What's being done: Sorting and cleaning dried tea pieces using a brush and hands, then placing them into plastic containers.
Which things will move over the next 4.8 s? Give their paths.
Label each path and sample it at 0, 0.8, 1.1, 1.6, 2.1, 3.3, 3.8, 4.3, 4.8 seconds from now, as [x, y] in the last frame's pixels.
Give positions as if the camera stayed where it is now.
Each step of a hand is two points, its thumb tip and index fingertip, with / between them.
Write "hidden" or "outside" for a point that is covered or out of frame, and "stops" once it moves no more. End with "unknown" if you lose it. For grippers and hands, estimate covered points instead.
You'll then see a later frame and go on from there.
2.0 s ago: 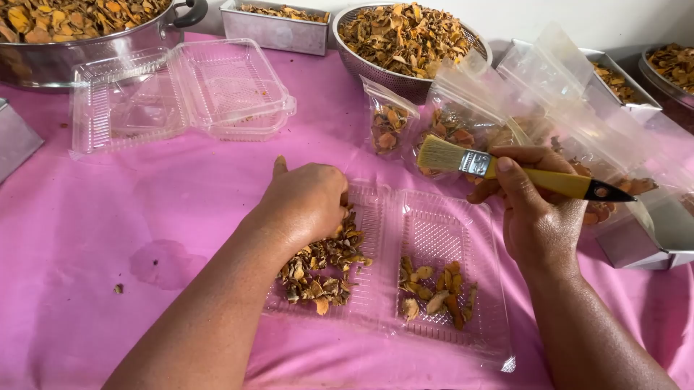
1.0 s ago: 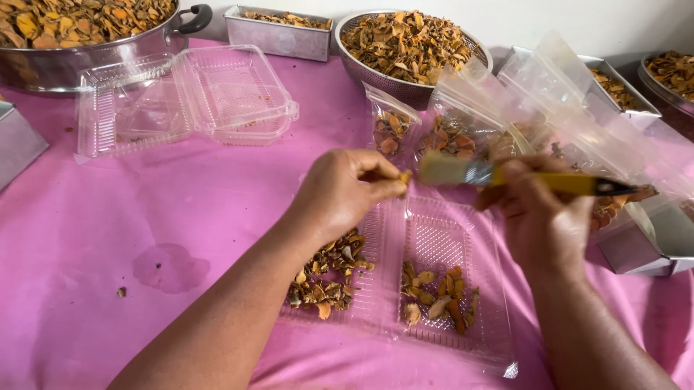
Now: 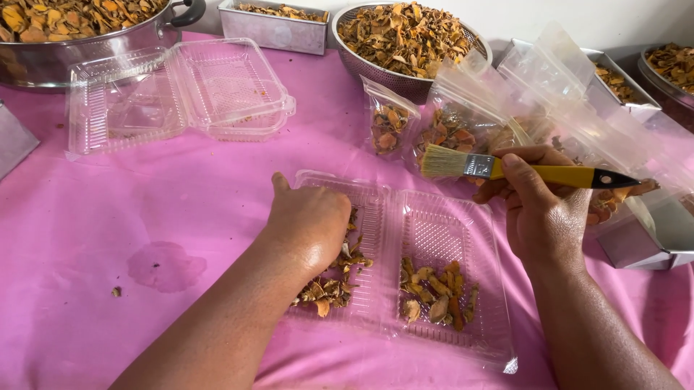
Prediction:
yellow-handled paintbrush: [526, 171] [525, 171] [525, 171] [466, 207] [538, 164] [500, 181] [538, 170] [524, 174] [510, 184]
left hand: [310, 235]/[325, 244] [311, 228]/[332, 237] [345, 203]/[340, 210] [368, 189]/[372, 194] [441, 278]/[433, 285] [382, 196]/[393, 177] [443, 268]/[458, 244] [322, 249]/[340, 255] [338, 195]/[377, 185]
right hand: [505, 161]/[497, 160] [504, 160]/[497, 160] [502, 161]/[495, 159] [433, 205]/[425, 196] [522, 154]/[515, 150] [473, 172]/[470, 159] [513, 160]/[506, 157] [498, 164]/[488, 160] [484, 179]/[476, 172]

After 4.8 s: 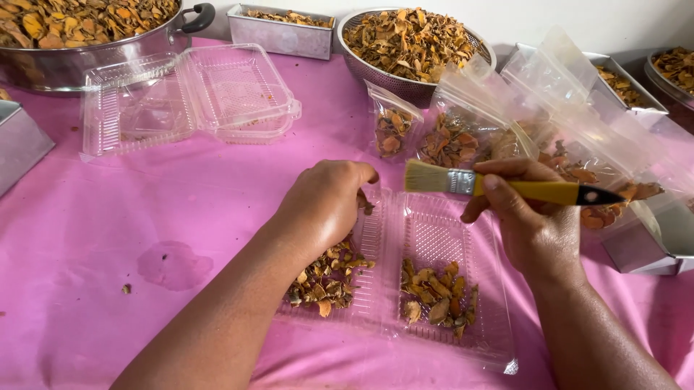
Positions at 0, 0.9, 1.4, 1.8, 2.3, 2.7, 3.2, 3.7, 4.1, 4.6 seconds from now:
yellow-handled paintbrush: [510, 187] [543, 168] [528, 175] [527, 175] [523, 177] [521, 178] [508, 185] [486, 195] [497, 193] [530, 173]
dark dried tea sliver: [365, 204] [408, 208] hidden hidden hidden hidden hidden hidden hidden hidden
thin brown dried tea piece: hidden hidden hidden hidden hidden [344, 192] [360, 195] [392, 178] [397, 174] [418, 232]
left hand: [340, 198]/[378, 188] [401, 208]/[414, 190] [324, 218]/[338, 233] [314, 218]/[333, 224] [309, 222]/[322, 233] [338, 205]/[346, 206] [354, 196]/[366, 192] [393, 184]/[388, 171] [394, 184]/[392, 170] [399, 243]/[442, 220]
right hand: [484, 183]/[476, 175] [523, 158]/[519, 161] [501, 164]/[495, 162] [499, 165]/[492, 164] [497, 168]/[489, 165] [493, 168]/[484, 167] [485, 178]/[472, 172] [456, 183]/[446, 179] [477, 191]/[468, 194] [508, 165]/[503, 164]

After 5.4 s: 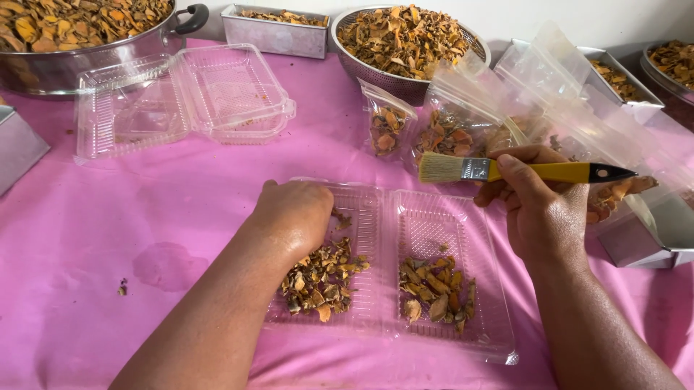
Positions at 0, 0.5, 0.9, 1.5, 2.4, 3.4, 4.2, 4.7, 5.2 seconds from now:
yellow-handled paintbrush: [524, 171] [522, 171] [523, 171] [519, 172] [520, 171] [452, 168] [457, 173] [454, 172] [465, 172]
small dark dried tea piece: hidden hidden hidden hidden hidden hidden [364, 198] [368, 172] [369, 171]
left hand: [305, 228]/[316, 232] [301, 228]/[313, 233] [318, 239]/[318, 236] [314, 244]/[332, 249] [307, 230]/[329, 236] [338, 218]/[340, 214] [356, 205]/[359, 196] [368, 180]/[367, 169] [371, 169]/[370, 160]
right hand: [500, 163]/[496, 163] [498, 163]/[493, 162] [500, 163]/[495, 163] [495, 163]/[490, 163] [495, 162]/[489, 162] [428, 165]/[418, 161] [436, 164]/[423, 161] [437, 163]/[429, 163] [453, 160]/[452, 159]

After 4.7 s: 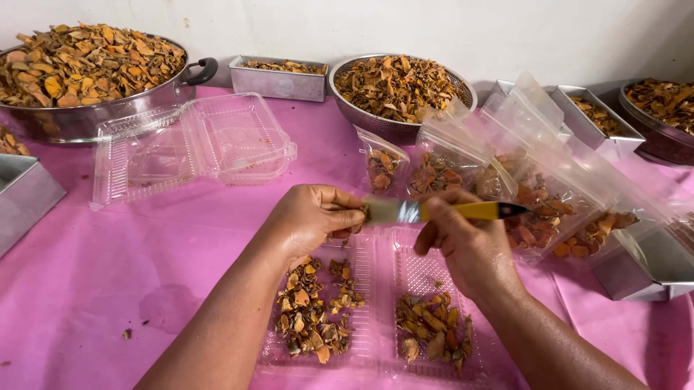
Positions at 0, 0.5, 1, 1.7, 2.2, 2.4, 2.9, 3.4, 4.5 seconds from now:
yellow-handled paintbrush: [445, 211] [455, 212] [472, 197] [457, 218] [421, 234] [428, 237] [464, 226] [430, 240] [508, 190]
small dark dried tea piece: [364, 211] [365, 210] [408, 234] hidden hidden hidden hidden hidden hidden
small dark dried tea piece: hidden hidden hidden hidden hidden hidden [345, 239] [347, 223] [392, 268]
left hand: [364, 219]/[364, 208] [367, 209]/[366, 200] [412, 246]/[411, 231] [396, 273]/[411, 272] [314, 284]/[330, 262] [319, 279]/[337, 257] [341, 249]/[356, 241] [348, 226]/[351, 210] [382, 281]/[398, 257]
right hand: [428, 203]/[421, 203] [442, 201]/[442, 200] [452, 187]/[446, 182] [436, 227]/[430, 224] [407, 241]/[407, 241] [418, 242]/[417, 241] [438, 216]/[431, 213] [409, 239]/[401, 231] [486, 173]/[481, 171]

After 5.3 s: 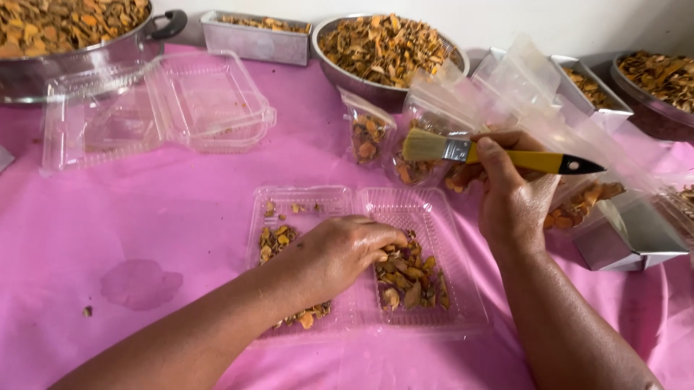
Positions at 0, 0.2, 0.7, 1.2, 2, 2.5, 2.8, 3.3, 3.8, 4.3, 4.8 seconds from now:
yellow-handled paintbrush: [499, 155] [503, 152] [501, 155] [491, 155] [475, 163] [421, 202] [422, 219] [421, 207] [425, 204] [430, 208] [441, 194]
pinch of yellow-brown dried tea pieces: hidden hidden hidden hidden hidden [332, 214] [331, 207] [338, 203] [339, 200] [337, 200] [338, 208]
left hand: [390, 255]/[403, 239] [381, 259]/[403, 238] [377, 256]/[419, 244] [371, 231]/[378, 230] [321, 235]/[334, 239] [327, 232]/[336, 203] [327, 211]/[332, 191] [329, 211]/[333, 192] [330, 206]/[333, 186] [328, 203]/[331, 185] [330, 209]/[336, 187]
right hand: [477, 139]/[472, 138] [483, 134]/[476, 135] [479, 140]/[474, 144] [470, 139]/[462, 138] [454, 147]/[446, 146] [393, 196]/[387, 193] [397, 220]/[389, 217] [399, 205]/[389, 198] [406, 196]/[395, 196] [408, 201]/[399, 201] [424, 183]/[415, 182]

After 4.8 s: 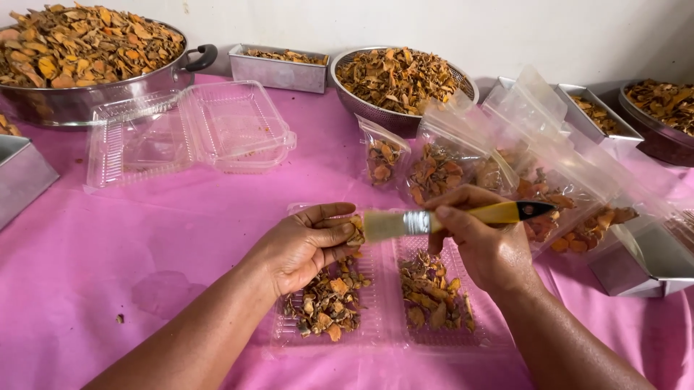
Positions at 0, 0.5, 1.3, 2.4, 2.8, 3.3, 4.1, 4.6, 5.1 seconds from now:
yellow-handled paintbrush: [455, 218] [436, 227] [488, 185] [479, 193] [481, 192] [482, 187] [475, 189] [453, 216] [442, 223]
pinch of yellow-brown dried tea pieces: [355, 230] [349, 222] [459, 266] hidden hidden hidden hidden hidden hidden
round orange dried tea slice: hidden hidden hidden hidden [392, 313] [427, 282] hidden hidden hidden
left hand: [347, 230]/[352, 209] [342, 224]/[345, 205] [442, 268]/[460, 267] [357, 315]/[391, 320] [380, 310]/[395, 303] [421, 279]/[438, 267] [345, 301]/[350, 293] [336, 264]/[332, 243] [347, 264]/[338, 251]
right hand: [438, 207]/[429, 206] [421, 223]/[414, 226] [473, 173]/[466, 171] [461, 185]/[458, 192] [464, 185]/[462, 191] [465, 177]/[458, 174] [458, 182]/[450, 179] [429, 215]/[422, 201] [418, 223]/[408, 218]

